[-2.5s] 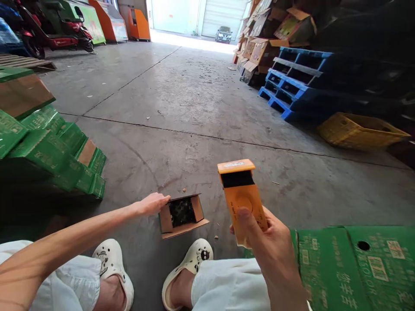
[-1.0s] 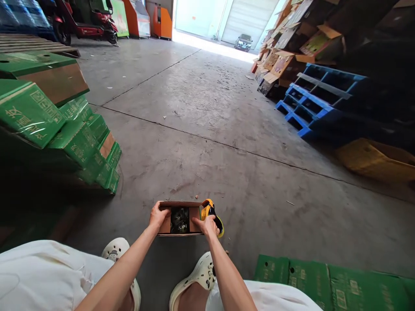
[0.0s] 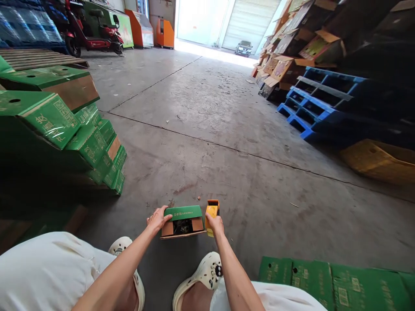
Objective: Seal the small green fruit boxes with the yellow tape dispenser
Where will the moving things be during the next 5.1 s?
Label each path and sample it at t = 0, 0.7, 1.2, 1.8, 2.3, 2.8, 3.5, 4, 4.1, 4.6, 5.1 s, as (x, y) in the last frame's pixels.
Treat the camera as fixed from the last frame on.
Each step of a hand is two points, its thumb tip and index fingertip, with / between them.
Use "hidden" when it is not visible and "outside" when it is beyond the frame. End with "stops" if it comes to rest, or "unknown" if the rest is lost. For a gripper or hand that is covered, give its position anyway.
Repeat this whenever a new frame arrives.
small green fruit box: (183, 221) (183, 220) (183, 218) (182, 219) (177, 224) (169, 225) stops
yellow tape dispenser: (213, 217) (212, 208) (211, 208) (209, 210) (205, 214) (199, 209) (196, 207) (195, 207) (195, 207) (195, 207) (187, 208)
left hand: (170, 215)/(168, 208) (198, 239)/(186, 211) (195, 221)/(185, 201) (192, 233)/(188, 206) (178, 239)/(187, 209) (174, 242)/(181, 211) (179, 239)/(173, 207) (177, 240)/(175, 209) stops
right hand: (207, 212)/(209, 217) (199, 210)/(208, 210) (199, 211)/(207, 210) (199, 212)/(207, 213) (197, 214)/(204, 217) (190, 219)/(197, 216) (186, 223)/(193, 211) (185, 222)/(193, 211) (185, 220)/(192, 211) (185, 216)/(192, 211) unknown

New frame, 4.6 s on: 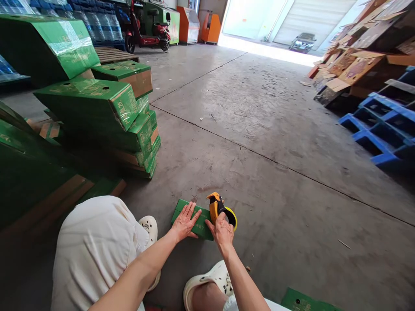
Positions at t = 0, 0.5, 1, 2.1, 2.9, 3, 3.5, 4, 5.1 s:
yellow tape dispenser: (221, 213) (215, 211) (208, 209) (200, 216) (200, 217) (201, 218) (204, 219) (200, 217) (200, 216)

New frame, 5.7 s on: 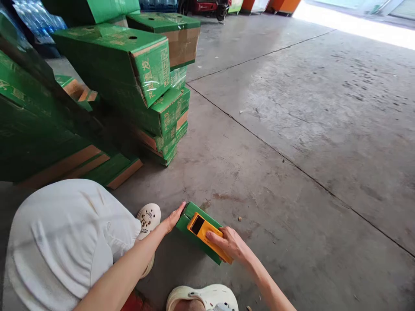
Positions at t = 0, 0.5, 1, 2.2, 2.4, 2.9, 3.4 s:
yellow tape dispenser: (209, 237) (210, 237) (214, 246) (223, 255) (239, 268) (239, 269) (240, 272)
left hand: (186, 203)/(189, 205) (186, 233)/(198, 200) (186, 240)/(202, 208) (198, 248)/(210, 217) (198, 247)/(210, 218) (197, 248)/(210, 218) (212, 260)/(225, 230)
right hand: (206, 233)/(218, 243) (206, 233)/(220, 243) (212, 240)/(221, 252) (218, 249)/(229, 261) (233, 265)/(249, 280) (233, 259)/(245, 275) (234, 263)/(246, 280)

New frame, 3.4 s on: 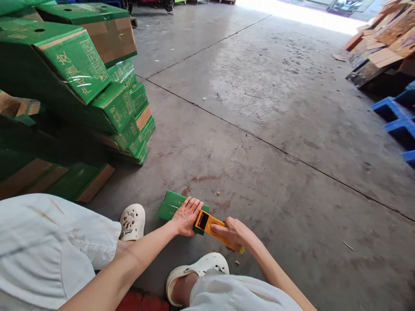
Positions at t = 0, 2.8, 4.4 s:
yellow tape dispenser: (218, 231) (233, 234) (230, 250)
left hand: (197, 232)/(203, 204) (168, 211)/(167, 204) (179, 188)/(176, 189)
right hand: (212, 226)/(224, 235) (231, 230)/(234, 244) (230, 252)/(234, 261)

